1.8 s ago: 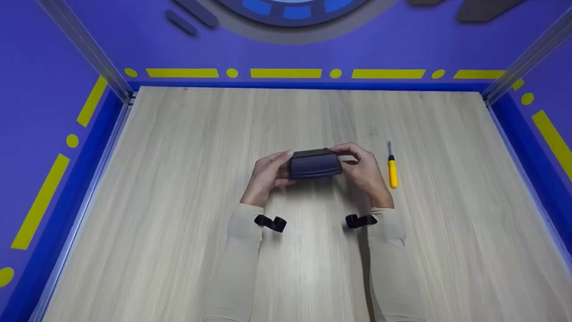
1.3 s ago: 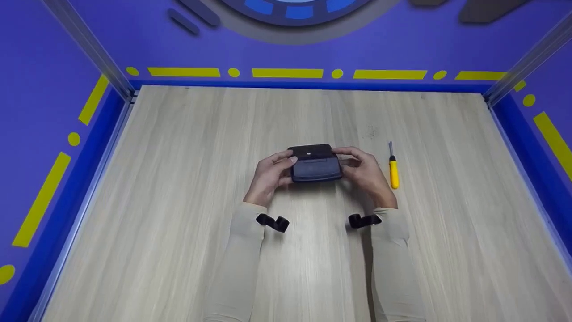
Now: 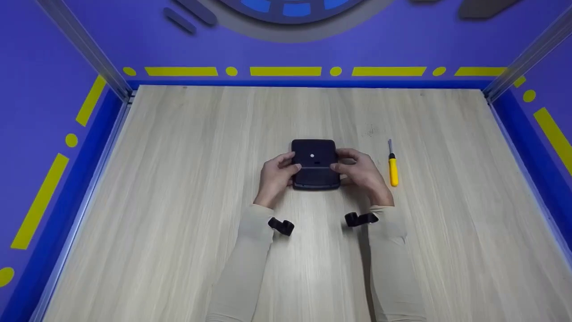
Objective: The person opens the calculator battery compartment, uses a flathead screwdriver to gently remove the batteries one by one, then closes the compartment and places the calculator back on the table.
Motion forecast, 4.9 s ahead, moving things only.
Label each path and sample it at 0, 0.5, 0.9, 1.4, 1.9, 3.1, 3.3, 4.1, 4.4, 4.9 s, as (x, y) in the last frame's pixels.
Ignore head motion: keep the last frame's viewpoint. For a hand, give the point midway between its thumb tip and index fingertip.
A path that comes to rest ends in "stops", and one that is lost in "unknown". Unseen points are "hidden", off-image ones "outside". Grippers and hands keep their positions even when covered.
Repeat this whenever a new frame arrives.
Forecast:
right hand: (337, 162) (337, 163) (337, 163) (330, 161) (321, 165) stops

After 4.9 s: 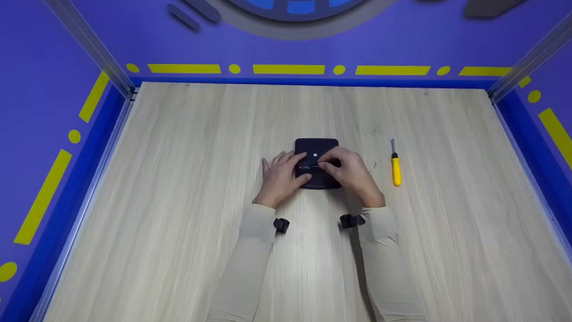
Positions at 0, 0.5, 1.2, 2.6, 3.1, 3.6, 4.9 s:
small black battery cover: (319, 165) (328, 164) (342, 159) (355, 168) stops
right hand: (323, 168) (328, 163) (342, 156) (360, 165) (361, 165) (360, 163) (350, 160)

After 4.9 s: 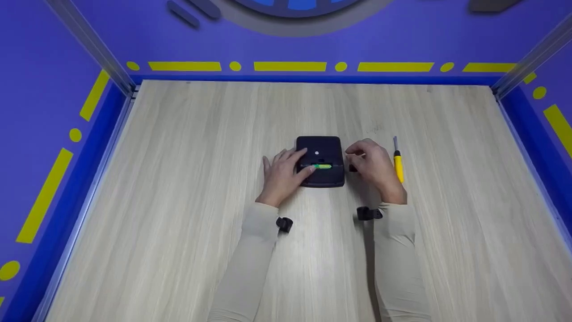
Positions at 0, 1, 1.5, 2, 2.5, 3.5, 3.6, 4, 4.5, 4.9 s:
yellow-handled screwdriver: (399, 162) (399, 162) (399, 162) (399, 162) (399, 162) (395, 156) (395, 156) (402, 146) (403, 140) (402, 138)
right hand: (352, 158) (377, 149) (399, 149) (406, 156) (403, 166) (399, 169) (399, 166) (411, 153) (407, 140) (405, 135)

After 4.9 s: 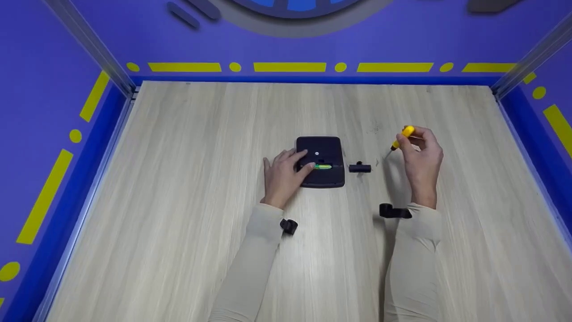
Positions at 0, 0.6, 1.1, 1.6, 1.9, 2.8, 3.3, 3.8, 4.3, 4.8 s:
yellow-handled screwdriver: (401, 139) (401, 140) (395, 139) (384, 138) (375, 137) (349, 143) stops
right hand: (405, 136) (408, 133) (403, 133) (391, 132) (383, 131) (357, 136) (351, 141) stops

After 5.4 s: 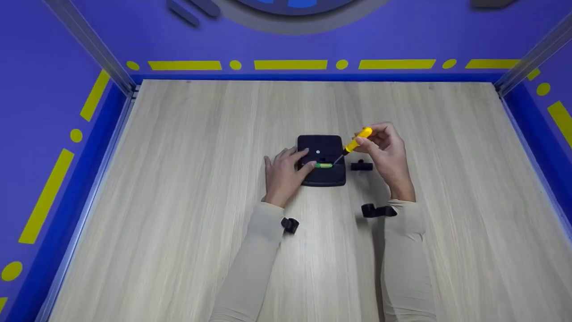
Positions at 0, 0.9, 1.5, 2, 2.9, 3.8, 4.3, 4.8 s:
yellow-handled screwdriver: (355, 143) (364, 146) (361, 143) (347, 145) (343, 145) (360, 142) (364, 144) (365, 145)
right hand: (364, 139) (379, 143) (373, 137) (352, 140) (347, 141) (371, 136) (378, 139) (380, 140)

